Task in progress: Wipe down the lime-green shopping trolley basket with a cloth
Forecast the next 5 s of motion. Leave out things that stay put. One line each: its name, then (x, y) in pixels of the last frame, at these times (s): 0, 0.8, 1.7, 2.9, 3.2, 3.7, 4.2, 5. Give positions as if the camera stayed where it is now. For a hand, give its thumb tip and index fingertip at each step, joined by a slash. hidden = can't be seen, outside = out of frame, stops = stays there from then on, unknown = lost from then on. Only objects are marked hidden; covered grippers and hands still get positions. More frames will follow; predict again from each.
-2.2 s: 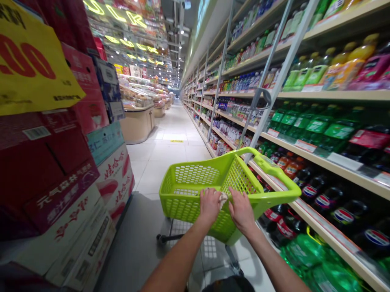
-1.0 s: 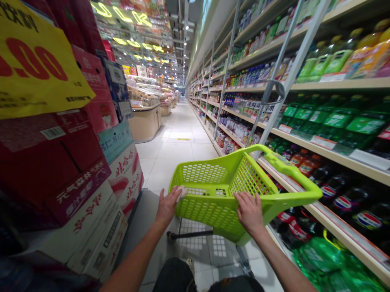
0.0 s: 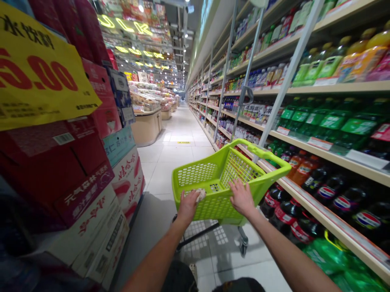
lime-green shopping trolley: (222, 185) (214, 183) (212, 185) (211, 185) stops
small white cloth: (200, 195) (194, 197) (185, 193) (210, 207) (219, 209) (218, 210) (193, 225) (216, 232)
left hand: (193, 203)/(201, 194) (190, 203)/(198, 199) (181, 201)/(189, 194) (201, 212)/(210, 208) (209, 213)/(217, 209) (212, 217)/(219, 214) (184, 229)/(193, 219) (217, 235)/(224, 233)
right hand: (231, 198)/(227, 184) (229, 215)/(220, 198) (230, 216)/(227, 196) (231, 220)/(224, 201) (229, 218)/(224, 200) (231, 219)/(225, 199) (232, 220)/(228, 199) (234, 217)/(225, 198)

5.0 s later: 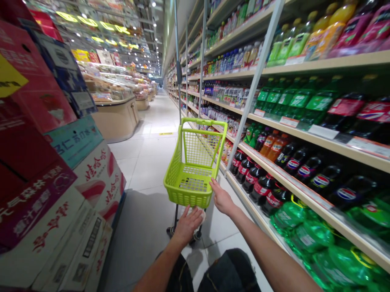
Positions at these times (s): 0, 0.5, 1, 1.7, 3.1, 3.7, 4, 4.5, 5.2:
lime-green shopping trolley: (193, 169) (193, 168) (195, 169) (195, 171) (198, 172) stops
small white cloth: (202, 214) (200, 209) (198, 198) (173, 202) (193, 190) (176, 189) (201, 194) (206, 192) (183, 188)
left hand: (202, 217)/(209, 214) (197, 215)/(202, 212) (192, 209)/(198, 204) (165, 209)/(175, 202) (187, 194)/(195, 190) (180, 192)/(186, 189) (199, 199)/(203, 195) (200, 198)/(207, 194) (180, 194)/(187, 188)
right hand: (218, 197)/(209, 182) (218, 199)/(208, 183) (218, 198)/(210, 183) (220, 198)/(212, 183) (220, 200)/(212, 184) (218, 199)/(213, 183) (218, 198)/(212, 183) (224, 199)/(215, 184) (224, 198)/(217, 183)

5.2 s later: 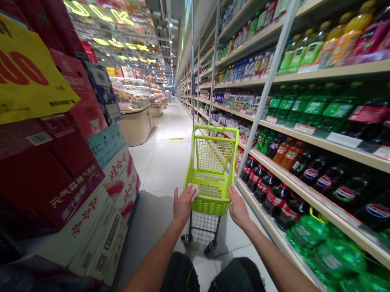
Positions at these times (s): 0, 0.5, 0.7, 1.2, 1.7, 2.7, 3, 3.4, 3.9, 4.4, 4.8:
lime-green shopping trolley: (210, 176) (211, 176) (211, 176) (211, 175) (211, 175) (217, 174) (218, 176) (216, 174) (210, 172) (205, 177) (202, 177)
small white cloth: (194, 191) (189, 190) (210, 196) (217, 198) (212, 194) (225, 199) (244, 201) (247, 202) (236, 228) (242, 221) (240, 212)
left hand: (191, 197)/(198, 192) (182, 198)/(191, 191) (201, 203)/(209, 199) (214, 205)/(221, 192) (191, 202)/(196, 191) (215, 214)/(221, 202) (209, 200)/(216, 193) (223, 200)/(221, 197) (234, 200)/(233, 196) (213, 194)/(217, 183) (208, 195)/(215, 182)
right hand: (234, 205)/(227, 189) (235, 205)/(228, 190) (236, 206)/(230, 191) (224, 209)/(218, 194) (221, 204)/(212, 197) (235, 210)/(225, 196) (253, 211)/(244, 197) (253, 212)/(248, 197) (246, 238)/(237, 223) (251, 229)/(243, 215) (246, 218)/(239, 205)

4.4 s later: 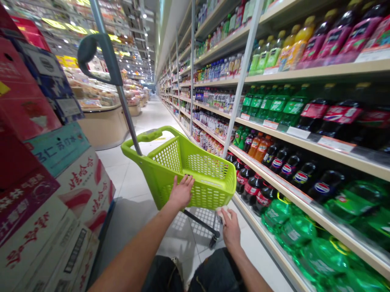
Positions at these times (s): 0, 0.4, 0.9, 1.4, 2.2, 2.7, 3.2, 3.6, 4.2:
lime-green shopping trolley: (182, 174) (178, 175) (176, 178) (176, 179) (175, 178) (176, 179) (175, 178) (173, 178) (171, 177)
small white cloth: (220, 213) (218, 205) (208, 191) (180, 197) (150, 205) (185, 201) (203, 185) (213, 190) (222, 175)
left hand: (190, 191)/(195, 179) (185, 193)/(192, 179) (175, 187)/(181, 175) (147, 194)/(155, 180) (128, 202)/(123, 185) (166, 191)/(173, 176) (174, 191)/(179, 178) (176, 193)/(181, 178) (178, 189)/(182, 177)
right hand: (228, 219)/(221, 207) (223, 209)/(217, 199) (215, 200)/(207, 188) (187, 203)/(177, 195) (148, 211)/(142, 208) (191, 200)/(181, 194) (210, 196)/(202, 186) (220, 197)/(212, 186) (225, 179)/(219, 170)

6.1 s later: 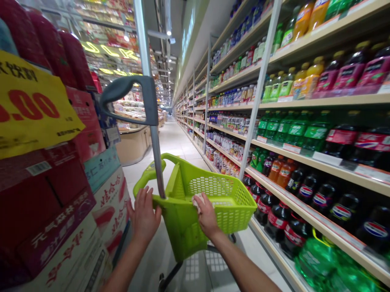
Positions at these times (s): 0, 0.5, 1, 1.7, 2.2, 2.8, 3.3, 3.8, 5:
lime-green shopping trolley: (198, 203) (199, 204) (197, 204) (204, 211) (206, 209) (208, 206) (203, 203) (202, 203) (205, 206)
small white cloth: (197, 201) (205, 203) (209, 203) (242, 212) (242, 213) (239, 210) (213, 203) (192, 201) (159, 195)
left hand: (158, 205)/(156, 190) (164, 206)/(161, 191) (167, 203)/(161, 192) (172, 203)/(163, 193) (176, 201)/(167, 191) (179, 200)/(172, 190) (174, 202)/(169, 191) (165, 212)/(168, 192) (146, 211)/(157, 190)
right hand: (202, 210)/(194, 197) (208, 212)/(199, 198) (215, 209)/(207, 200) (246, 228)/(237, 210) (249, 227)/(241, 210) (245, 223)/(237, 206) (215, 213)/(208, 198) (194, 208)/(189, 196) (166, 209)/(157, 203)

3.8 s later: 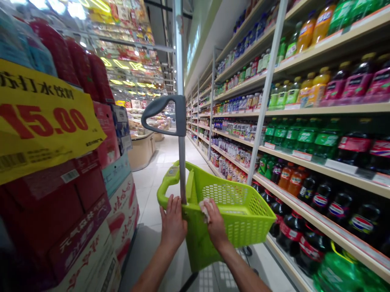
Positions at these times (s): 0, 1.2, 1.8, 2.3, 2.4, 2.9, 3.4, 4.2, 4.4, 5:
small white cloth: (205, 208) (174, 201) (187, 211) (196, 213) (216, 215) (230, 215) (210, 211) (224, 213) (251, 215) (272, 219)
left hand: (179, 219)/(181, 199) (161, 218)/(171, 197) (163, 217)/(170, 198) (176, 213)/(178, 197) (177, 215)/(179, 198) (195, 222)/(200, 206) (195, 220)/(200, 207) (197, 220)/(201, 208) (197, 220)/(202, 208) (200, 220)/(202, 208)
right hand: (206, 216)/(201, 203) (181, 216)/(173, 210) (189, 227)/(180, 219) (206, 214)/(200, 202) (221, 217)/(214, 205) (230, 217)/(225, 207) (214, 220)/(210, 206) (228, 219)/(220, 211) (256, 222)/(247, 213) (271, 219)/(262, 209)

